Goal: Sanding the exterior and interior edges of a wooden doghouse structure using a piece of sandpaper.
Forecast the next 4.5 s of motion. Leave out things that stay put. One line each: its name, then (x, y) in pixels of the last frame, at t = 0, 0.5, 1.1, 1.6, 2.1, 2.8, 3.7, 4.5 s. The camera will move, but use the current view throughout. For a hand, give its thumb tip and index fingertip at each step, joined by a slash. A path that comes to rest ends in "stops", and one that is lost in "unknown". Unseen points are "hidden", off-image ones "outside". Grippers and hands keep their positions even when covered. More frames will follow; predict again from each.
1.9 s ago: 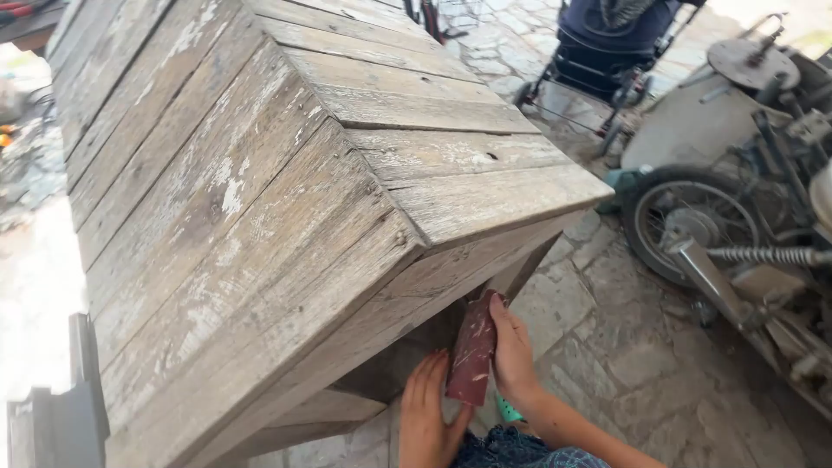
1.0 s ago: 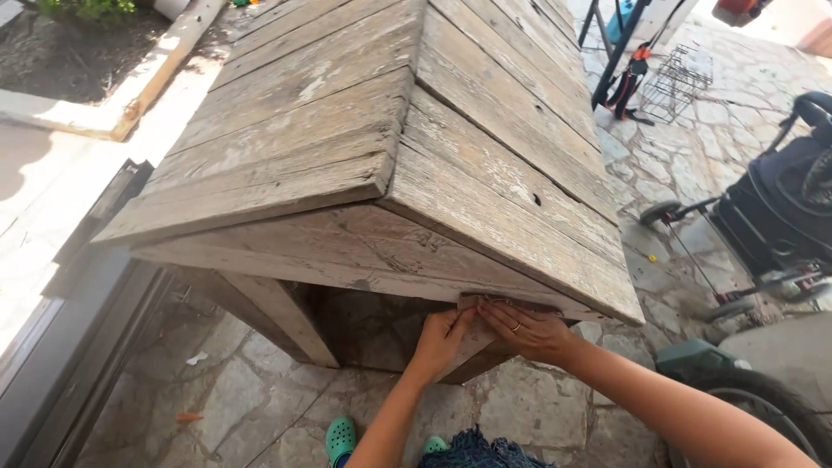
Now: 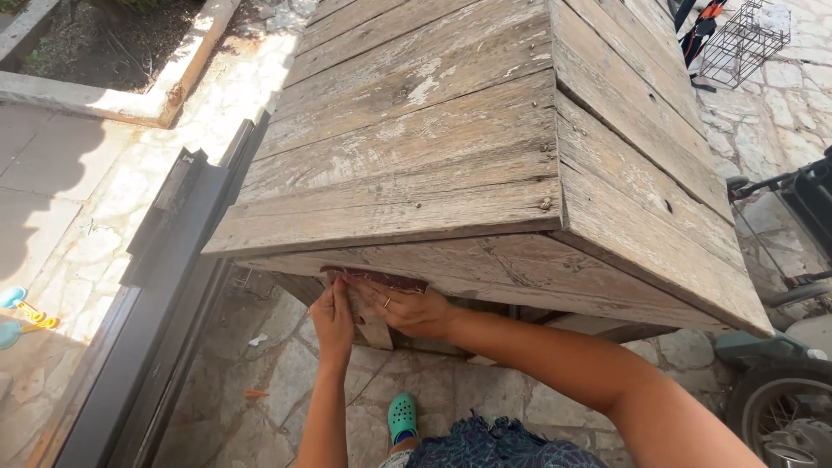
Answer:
dark red sandpaper: (370, 281) (556, 307) (536, 299) (387, 273) (299, 261) (506, 317) (463, 363) (450, 298)
left hand: (338, 281)/(355, 313) (533, 306)/(536, 342) (508, 299)/(486, 334) (355, 273)/(360, 312) (286, 264)/(298, 298) (504, 310)/(504, 345) (462, 352)/(456, 341) (469, 286)/(473, 291)
right hand: (368, 315)/(351, 292) (577, 334)/(555, 324) (520, 327)/(515, 303) (381, 302)/(365, 285) (302, 295)/(289, 279) (529, 335)/(514, 330) (481, 343)/(471, 323) (791, 327)/(779, 313)

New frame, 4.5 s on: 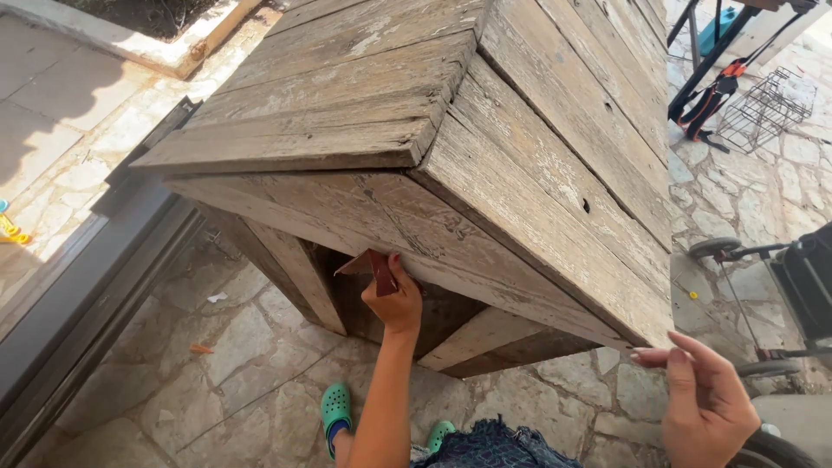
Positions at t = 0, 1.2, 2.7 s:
dark red sandpaper: (373, 269) (400, 277) (390, 274)
left hand: (394, 260)/(400, 268) (416, 268)/(440, 288) (397, 260)/(425, 278)
right hand: (677, 349)/(671, 334) (637, 286)/(631, 252) (637, 257)/(638, 232)

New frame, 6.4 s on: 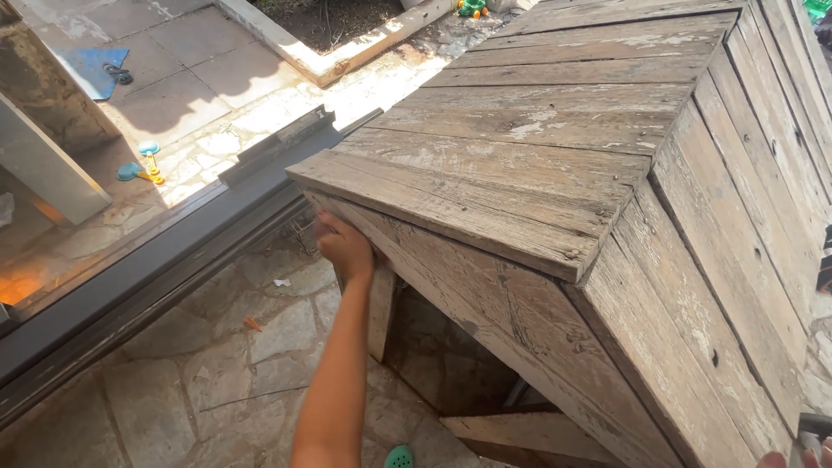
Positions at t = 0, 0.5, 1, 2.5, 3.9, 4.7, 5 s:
dark red sandpaper: (322, 229) (350, 252) (368, 263) (455, 346) (521, 399) (568, 436) (550, 412)
left hand: (324, 214)/(346, 225) (351, 240)/(374, 255) (367, 250)/(388, 274) (461, 334)/(477, 358) (531, 390)/(535, 379) (579, 428)/(590, 426) (559, 398)/(550, 373)

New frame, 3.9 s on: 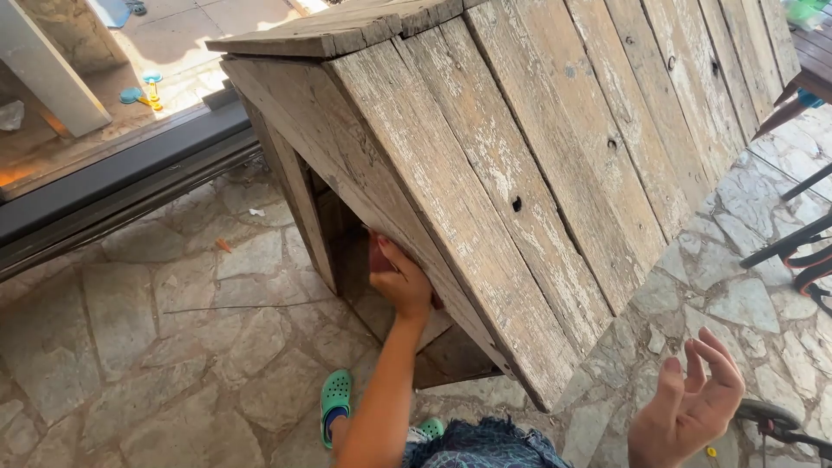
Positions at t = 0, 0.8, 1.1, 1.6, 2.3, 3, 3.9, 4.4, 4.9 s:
dark red sandpaper: (380, 256) (413, 290) (378, 245) (386, 262) (328, 208) (302, 173) (333, 203) (294, 159) (345, 213)
left hand: (385, 245)/(400, 245) (422, 283)/(437, 287) (386, 231)/(385, 213) (393, 252)/(405, 244) (333, 196)/(357, 224) (306, 163)/(330, 191) (341, 194)/(357, 213) (295, 149)/(317, 153) (352, 205)/(366, 205)
right hand: (675, 363)/(698, 352) (709, 366)/(733, 361) (711, 366)/(732, 359) (698, 363)/(719, 352) (666, 343)/(680, 336) (604, 315)/(616, 304) (590, 304)/(599, 292) stops

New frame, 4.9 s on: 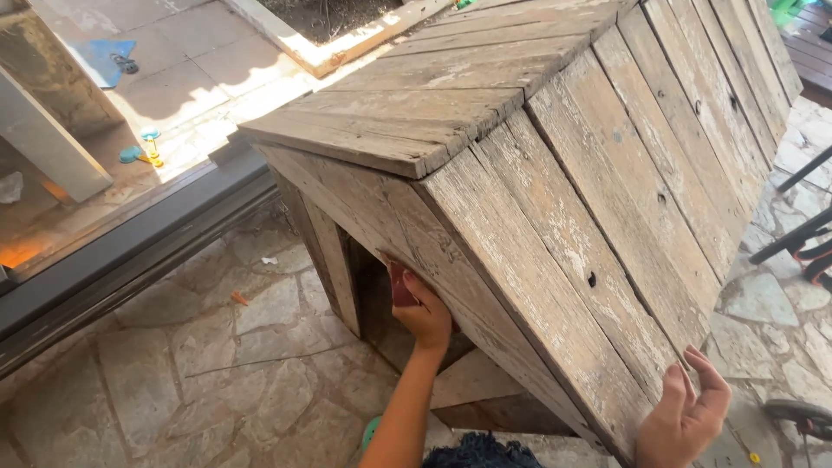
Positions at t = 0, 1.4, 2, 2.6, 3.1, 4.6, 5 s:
dark red sandpaper: (402, 286) (336, 230) (299, 200) (303, 211) (286, 197) (351, 246) (389, 282)
left hand: (410, 278)/(420, 274) (338, 220)/(362, 249) (299, 185)/(329, 213) (303, 200)/(330, 224) (285, 186)/(313, 211) (358, 237)/(377, 266) (399, 273)/(416, 298)
right hand: (677, 370)/(687, 358) (678, 369)/(696, 363) (680, 370)/(704, 370) (684, 364)/(711, 369) (674, 363)/(698, 362) (666, 360)/(690, 355) (662, 366)/(677, 357)

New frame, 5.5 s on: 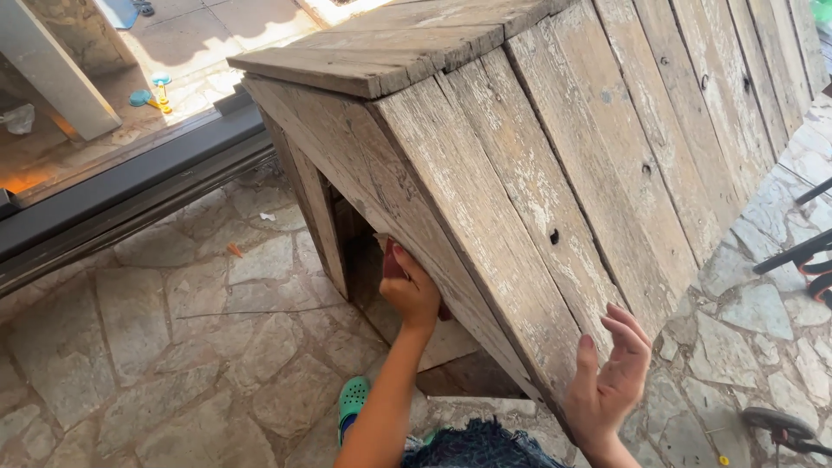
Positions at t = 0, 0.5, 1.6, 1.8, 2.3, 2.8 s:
dark red sandpaper: (393, 261) (381, 259) (302, 157) (267, 129) (284, 145) (304, 163)
left hand: (401, 255)/(417, 282) (391, 251)/(416, 269) (300, 142)/(322, 172) (262, 114)/(289, 137) (232, 79)/(259, 104) (307, 153)/(327, 180)
right hand: (589, 338)/(606, 325) (586, 338)/(600, 321) (613, 346)/(636, 336) (616, 346)/(637, 339) (641, 343)/(660, 340) (641, 349)/(658, 343)

